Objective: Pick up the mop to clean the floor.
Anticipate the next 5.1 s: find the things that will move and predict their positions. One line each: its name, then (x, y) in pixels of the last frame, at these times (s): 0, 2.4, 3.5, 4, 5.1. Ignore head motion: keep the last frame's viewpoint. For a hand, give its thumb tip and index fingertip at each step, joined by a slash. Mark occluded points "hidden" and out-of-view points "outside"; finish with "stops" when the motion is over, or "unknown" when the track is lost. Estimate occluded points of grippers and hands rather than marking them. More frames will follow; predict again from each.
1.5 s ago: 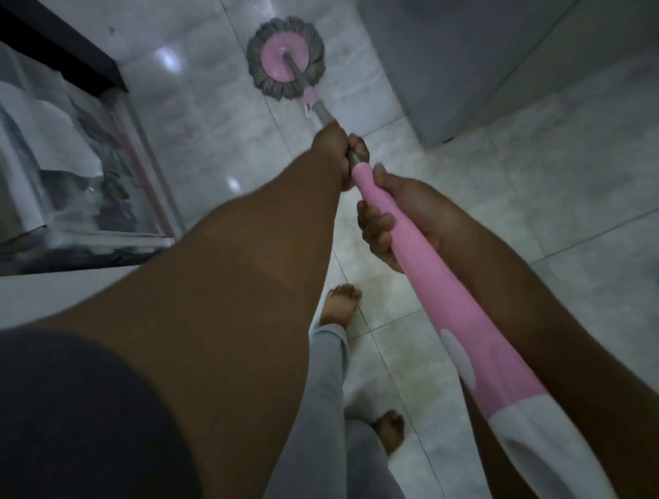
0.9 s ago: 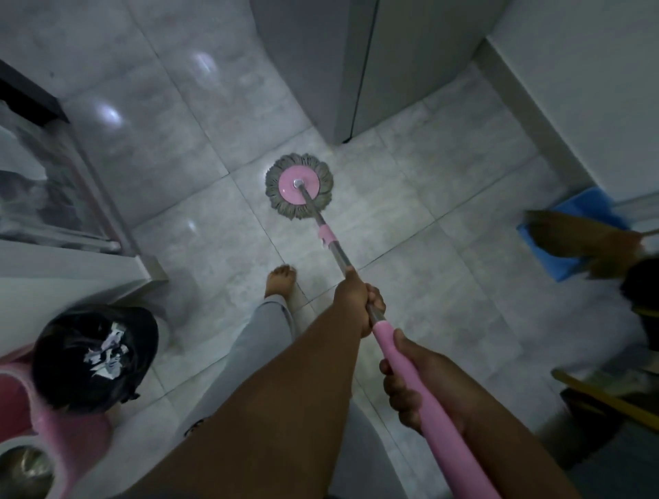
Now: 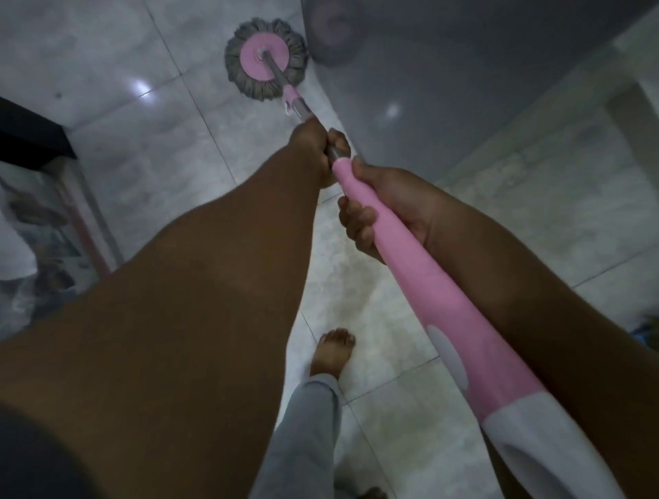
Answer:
pink spin mop: (300, 107) hidden outside outside outside

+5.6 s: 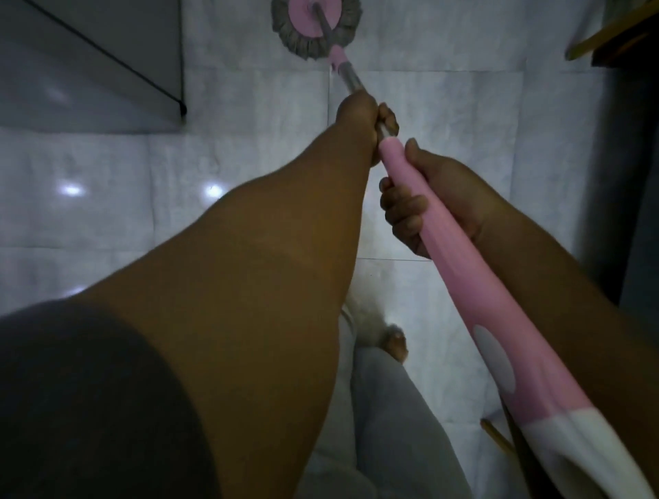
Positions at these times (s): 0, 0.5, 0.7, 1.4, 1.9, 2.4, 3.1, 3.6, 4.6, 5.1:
pink spin mop: (394, 226) (345, 252) (389, 384) (384, 399) (325, 241) (482, 479) (486, 407) (481, 225) outside (617, 202)

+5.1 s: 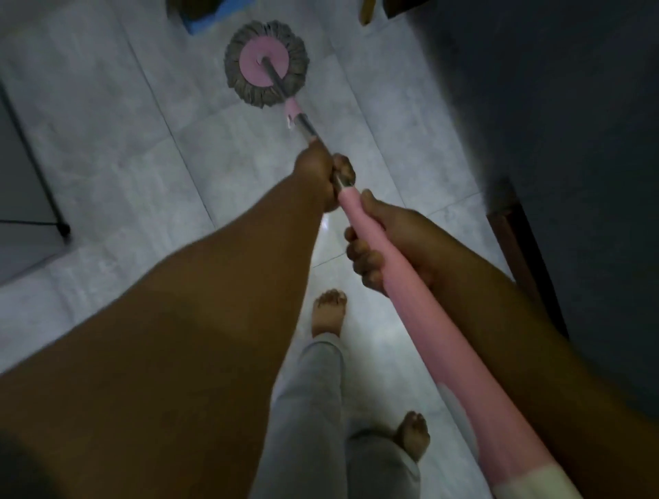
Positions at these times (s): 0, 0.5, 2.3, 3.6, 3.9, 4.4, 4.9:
pink spin mop: (303, 123) (353, 186) (443, 150) (357, 407) outside outside outside
left hand: (318, 145)/(337, 160) (353, 194)/(375, 215) (441, 164)/(462, 189) (399, 369)/(434, 411) (267, 425)/(293, 460) outside outside
right hand: (354, 190)/(348, 236) (412, 268)/(405, 317) (525, 237)/(508, 287) outside outside outside outside

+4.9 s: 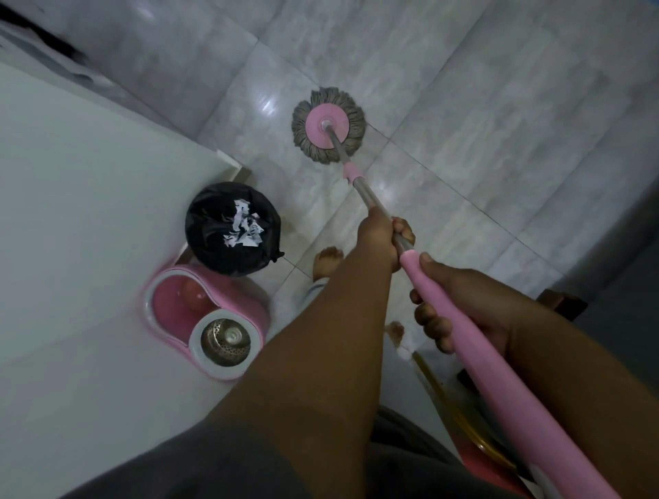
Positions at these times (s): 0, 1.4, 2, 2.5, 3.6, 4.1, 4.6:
pink spin mop: (364, 189) (490, 456) (521, 369) (529, 492) (509, 463) (353, 356) (314, 245)
left hand: (381, 203)/(397, 218) (489, 461)/(500, 490) (503, 366)/(508, 387) (505, 481)/outside (497, 441)/(504, 472) (365, 330)/(370, 357) (332, 244)/(340, 259)
right hand: (415, 255)/(412, 301) outside (537, 468)/(502, 488) outside outside (382, 434)/(379, 479) (350, 302)/(351, 334)

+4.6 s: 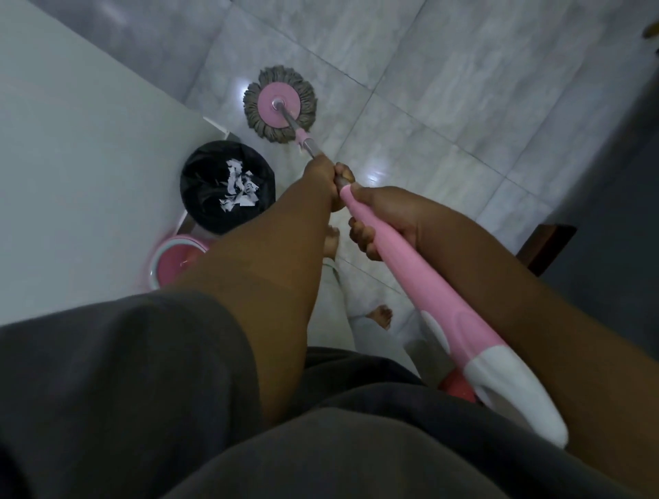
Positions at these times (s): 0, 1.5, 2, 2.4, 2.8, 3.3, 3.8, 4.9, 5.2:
pink spin mop: (311, 147) outside outside outside outside outside hidden outside outside
left hand: (328, 162)/(337, 170) outside outside outside unknown
right hand: (351, 189)/(355, 212) outside outside outside outside outside unknown

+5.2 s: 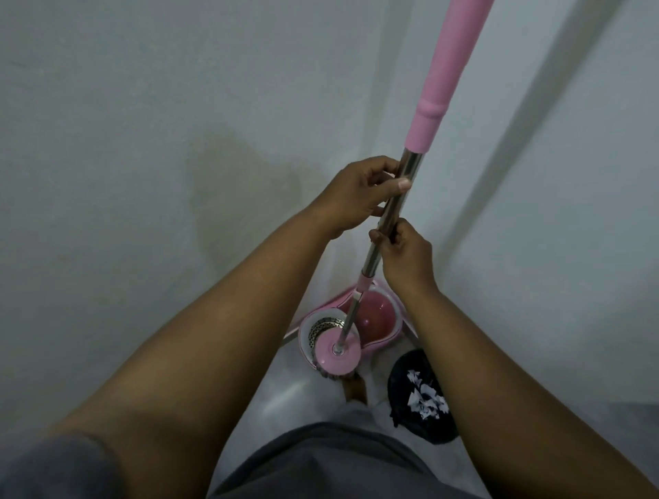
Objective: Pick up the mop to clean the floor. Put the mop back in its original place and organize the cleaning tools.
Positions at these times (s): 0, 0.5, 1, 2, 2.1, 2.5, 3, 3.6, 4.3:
pink spin mop: (372, 260) (372, 238) (376, 232) (386, 231) (386, 231) (386, 231) hidden hidden hidden
left hand: (404, 182)/(409, 178) (397, 177)/(397, 175) (402, 173)/(405, 172) (431, 238)/(413, 217) (461, 264)/(444, 233) (630, 367)/(607, 311) outside unknown
right hand: (371, 230)/(376, 229) (372, 217)/(376, 219) (375, 211)/(381, 213) (452, 255)/(473, 248) (489, 277)/(516, 271) outside unknown

